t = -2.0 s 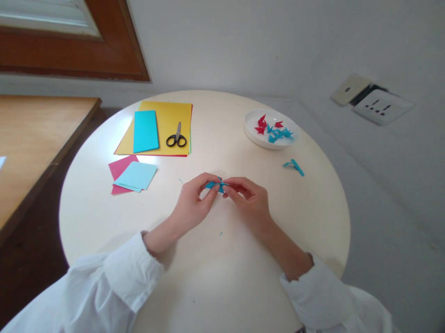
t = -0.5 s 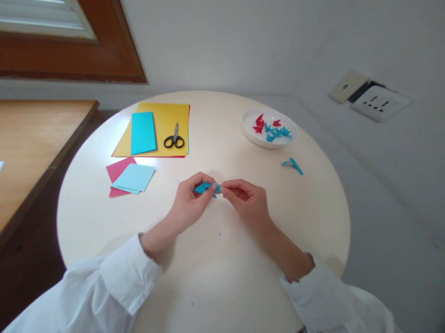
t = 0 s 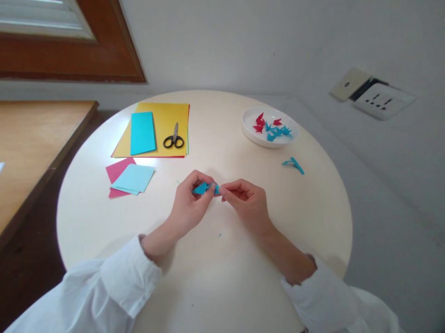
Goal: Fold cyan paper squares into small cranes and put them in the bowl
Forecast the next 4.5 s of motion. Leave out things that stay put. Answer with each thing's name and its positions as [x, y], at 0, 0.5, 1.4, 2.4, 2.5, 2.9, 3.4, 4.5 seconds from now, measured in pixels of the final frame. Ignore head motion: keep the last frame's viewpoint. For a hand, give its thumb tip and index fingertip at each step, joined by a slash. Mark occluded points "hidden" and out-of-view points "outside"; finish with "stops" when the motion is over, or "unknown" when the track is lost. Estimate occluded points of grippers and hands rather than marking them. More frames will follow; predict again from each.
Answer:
partly folded cyan paper crane: [207, 189] [206, 188] [206, 187] [207, 188] [208, 187] [216, 181] [222, 175] [222, 176]
left hand: [217, 185]/[211, 186] [218, 185]/[206, 184] [215, 184]/[205, 184] [215, 188]/[210, 186] [215, 188]/[210, 184] [213, 185]/[211, 184] [219, 180]/[211, 178] [221, 180]/[206, 172]
right hand: [218, 190]/[222, 192] [218, 192]/[222, 192] [218, 189]/[226, 186] [216, 189]/[222, 183] [218, 188]/[223, 185] [225, 185]/[223, 186] [223, 179]/[223, 178] [224, 177]/[221, 178]

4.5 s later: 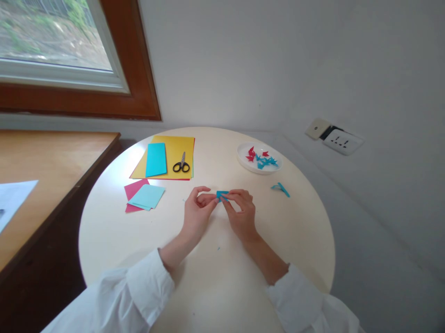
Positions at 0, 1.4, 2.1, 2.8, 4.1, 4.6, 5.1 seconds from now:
left hand: [221, 198]/[210, 192] [219, 198]/[208, 194] [214, 196]/[203, 192] [217, 201]/[212, 196] [214, 188]/[213, 191] [213, 187]/[211, 191] [217, 190]/[216, 197]
right hand: [223, 197]/[221, 198] [223, 200]/[215, 197] [222, 203]/[210, 194] [223, 199]/[220, 200] [218, 193]/[220, 189] [220, 192]/[217, 195] [221, 191]/[220, 195]

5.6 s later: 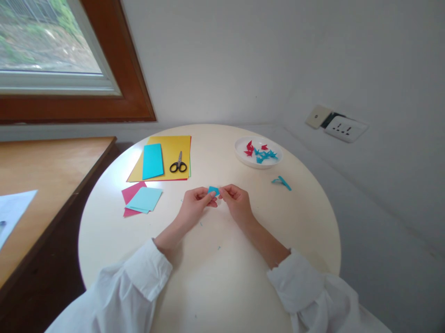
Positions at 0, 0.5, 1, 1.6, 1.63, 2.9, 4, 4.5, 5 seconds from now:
left hand: [218, 192]/[217, 196] [218, 200]/[218, 207] [216, 202]/[216, 208] [213, 195]/[214, 192] [213, 195]/[214, 192] [214, 192]/[214, 190] [215, 192]/[212, 208] stops
right hand: [219, 189]/[219, 195] [217, 194]/[217, 198] [216, 194]/[218, 196] [219, 189]/[220, 190] [219, 189]/[220, 190] [219, 192]/[217, 195] [213, 196]/[217, 209] [219, 190]/[220, 208] [219, 191]/[220, 207]

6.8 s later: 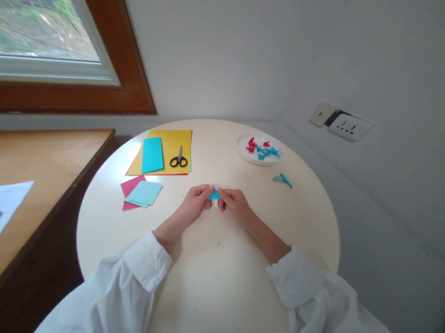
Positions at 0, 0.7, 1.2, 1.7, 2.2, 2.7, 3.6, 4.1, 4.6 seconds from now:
partly folded cyan paper crane: [215, 194] [217, 194] [217, 192] [220, 191] [218, 191] [222, 192] [224, 191] stops
left hand: [216, 186]/[211, 200] [217, 187]/[209, 201] [216, 185]/[207, 200] [220, 193]/[219, 190] [216, 188]/[213, 193] [216, 190]/[215, 196] [216, 192]/[217, 194] [219, 192]/[216, 197] [221, 196]/[216, 199]
right hand: [217, 188]/[222, 209] [218, 188]/[224, 205] [220, 186]/[225, 202] [223, 183]/[228, 201] [219, 189]/[225, 184] [219, 193]/[218, 189] [220, 190]/[222, 190] stops

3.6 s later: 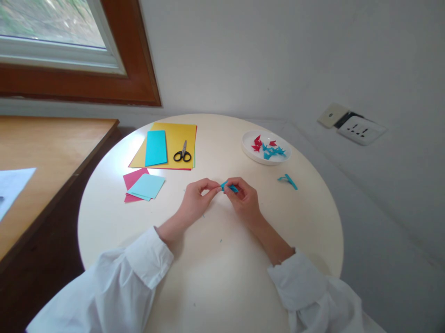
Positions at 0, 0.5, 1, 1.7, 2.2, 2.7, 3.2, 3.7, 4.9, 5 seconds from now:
left hand: [221, 188]/[221, 190] [224, 189]/[220, 193] [225, 193]/[220, 195] [222, 198]/[220, 198] [226, 194]/[220, 194] [226, 192]/[224, 193] [225, 191]/[226, 201] stops

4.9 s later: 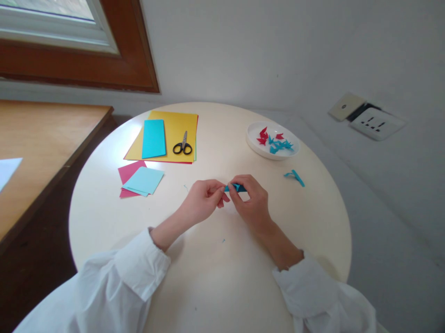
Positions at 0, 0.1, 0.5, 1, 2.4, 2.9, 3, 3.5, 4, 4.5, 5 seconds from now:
partly folded cyan paper crane: [236, 188] [236, 188] [235, 189] [233, 188] [220, 186] [220, 185] [219, 185] [214, 186] stops
left hand: [228, 189]/[229, 199] [229, 188]/[229, 199] [228, 189]/[225, 199] [227, 188]/[224, 198] [224, 186]/[226, 184] [222, 185]/[224, 186] [220, 185]/[224, 187] [224, 183]/[220, 185] [228, 183]/[220, 184] [225, 185]/[220, 186] [226, 189]/[220, 187]
right hand: [232, 185]/[230, 187] [232, 185]/[230, 188] [230, 186]/[228, 188] [227, 188]/[227, 183] [229, 185]/[226, 184] [227, 189]/[229, 188] [227, 189]/[228, 189] [226, 189]/[226, 190] [225, 191]/[227, 194] [224, 194]/[226, 197] [227, 192]/[230, 195]

